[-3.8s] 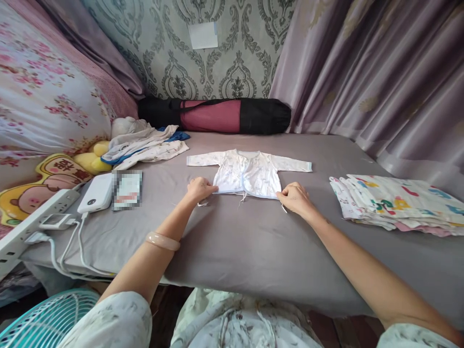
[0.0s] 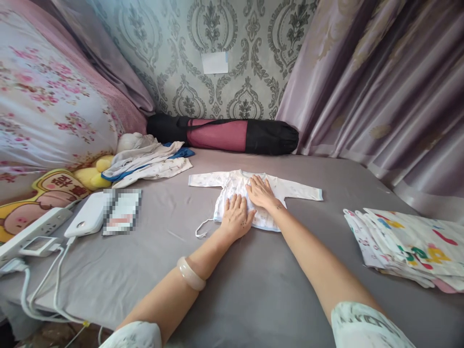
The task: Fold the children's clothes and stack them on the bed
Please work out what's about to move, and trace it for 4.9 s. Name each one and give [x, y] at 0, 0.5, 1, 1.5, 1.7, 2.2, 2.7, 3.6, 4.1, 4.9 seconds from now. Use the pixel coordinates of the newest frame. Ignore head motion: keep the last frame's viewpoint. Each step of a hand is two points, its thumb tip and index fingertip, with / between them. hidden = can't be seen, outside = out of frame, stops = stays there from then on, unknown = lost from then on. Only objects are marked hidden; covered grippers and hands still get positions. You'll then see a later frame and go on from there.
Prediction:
left hand: [254, 211]/[245, 198] [251, 211]/[237, 197] [251, 210]/[234, 196] [241, 200]/[236, 190] [249, 209]/[249, 197] [243, 205]/[235, 194] [243, 204]/[238, 193] [247, 204]/[245, 203] [276, 189]/[277, 183] [287, 196]/[278, 179]
right hand: [247, 185]/[249, 179] [239, 186]/[241, 178] [232, 180]/[236, 172] [251, 180]/[252, 171] [254, 201]/[255, 190] [259, 203]/[264, 191] [272, 193]/[270, 189] [317, 194]/[319, 190] [318, 195]/[317, 195] [300, 163]/[300, 164]

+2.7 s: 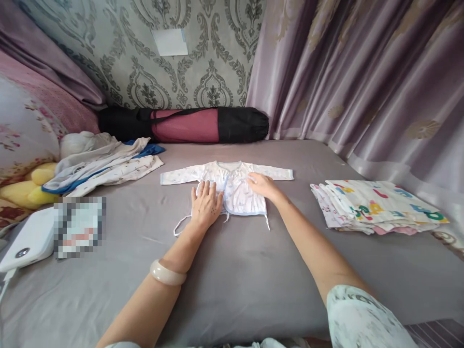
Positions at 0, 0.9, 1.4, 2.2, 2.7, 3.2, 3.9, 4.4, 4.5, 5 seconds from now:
left hand: [221, 194]/[215, 184] [225, 193]/[224, 192] [252, 175]/[253, 169] [262, 180]/[254, 165] [253, 178]/[246, 160] [225, 175]/[226, 167] [228, 175]/[230, 167] [229, 176]/[230, 170] stops
right hand: [248, 179]/[247, 176] [289, 174]/[290, 171] [290, 175]/[289, 175] [270, 146]/[271, 147] [248, 151]/[250, 152] unknown

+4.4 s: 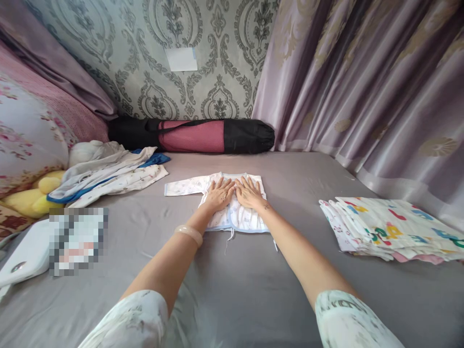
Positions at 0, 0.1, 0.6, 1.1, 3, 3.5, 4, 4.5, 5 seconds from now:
right hand: [237, 188]/[237, 180] [238, 187]/[241, 179] [249, 186]/[256, 178] [248, 186]/[253, 178] [205, 184]/[208, 178] [196, 190]/[207, 176] [236, 166]/[228, 170] [249, 169]/[238, 174] [239, 176]/[238, 175]

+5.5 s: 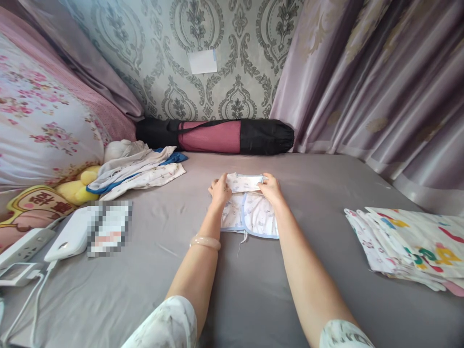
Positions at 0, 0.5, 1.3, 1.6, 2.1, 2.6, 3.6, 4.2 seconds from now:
left hand: [225, 187]/[228, 175] [229, 188]/[232, 177] [242, 190]/[241, 180] [240, 186]/[236, 179] [235, 186]/[229, 178] [242, 183]/[237, 175] [247, 188]/[242, 180] [243, 185]/[241, 176]
right hand: [259, 184]/[262, 173] [264, 187]/[264, 176] [242, 184]/[241, 178] [246, 186]/[247, 181] [256, 187]/[258, 180] [260, 183]/[265, 176] unknown

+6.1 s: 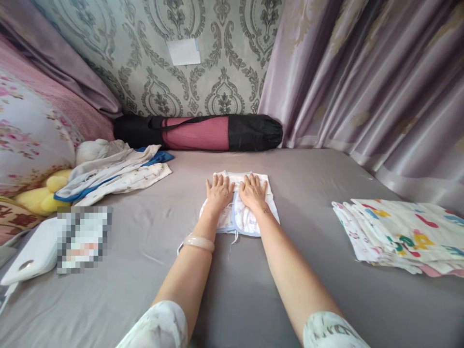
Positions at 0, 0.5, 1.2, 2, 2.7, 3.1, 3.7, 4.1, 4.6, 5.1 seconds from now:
white baby shirt with blue trim: [240, 203] [240, 201] [240, 202] [240, 205] [239, 206] [239, 205] [240, 202] [240, 204] [240, 227] [240, 209]
left hand: [232, 184]/[228, 178] [226, 188]/[225, 180] [228, 215]/[225, 199] [221, 235]/[224, 222] [201, 230]/[214, 227] [206, 220]/[211, 215] [210, 209]/[209, 209] [197, 226]/[213, 219] [188, 256]/[210, 250] [199, 217]/[210, 205]
right hand: [243, 182]/[246, 176] [244, 186]/[246, 177] [233, 215]/[233, 199] [246, 239]/[237, 223] [282, 237]/[264, 227] [281, 234]/[263, 222] [270, 230]/[261, 217] [277, 229]/[260, 223] [291, 256]/[268, 252] [285, 220]/[265, 208]

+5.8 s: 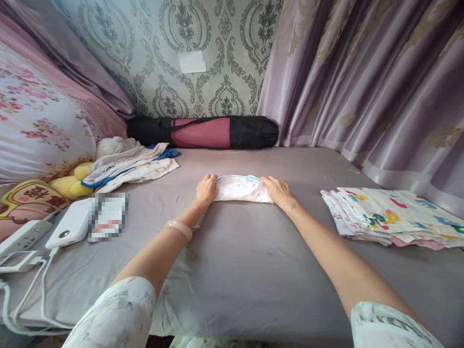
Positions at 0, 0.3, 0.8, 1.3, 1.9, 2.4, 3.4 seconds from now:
left hand: [213, 184]/[217, 180] [212, 179]/[212, 177] [229, 184]/[237, 175] [227, 185]/[235, 182] [232, 182]/[234, 180] [239, 190]/[239, 183] [237, 188]/[237, 180]
right hand: [269, 184]/[260, 178] [270, 183]/[267, 176] [245, 182]/[243, 176] [254, 188]/[242, 176] [252, 182]/[246, 178] [244, 192]/[242, 183] [241, 189]/[239, 179]

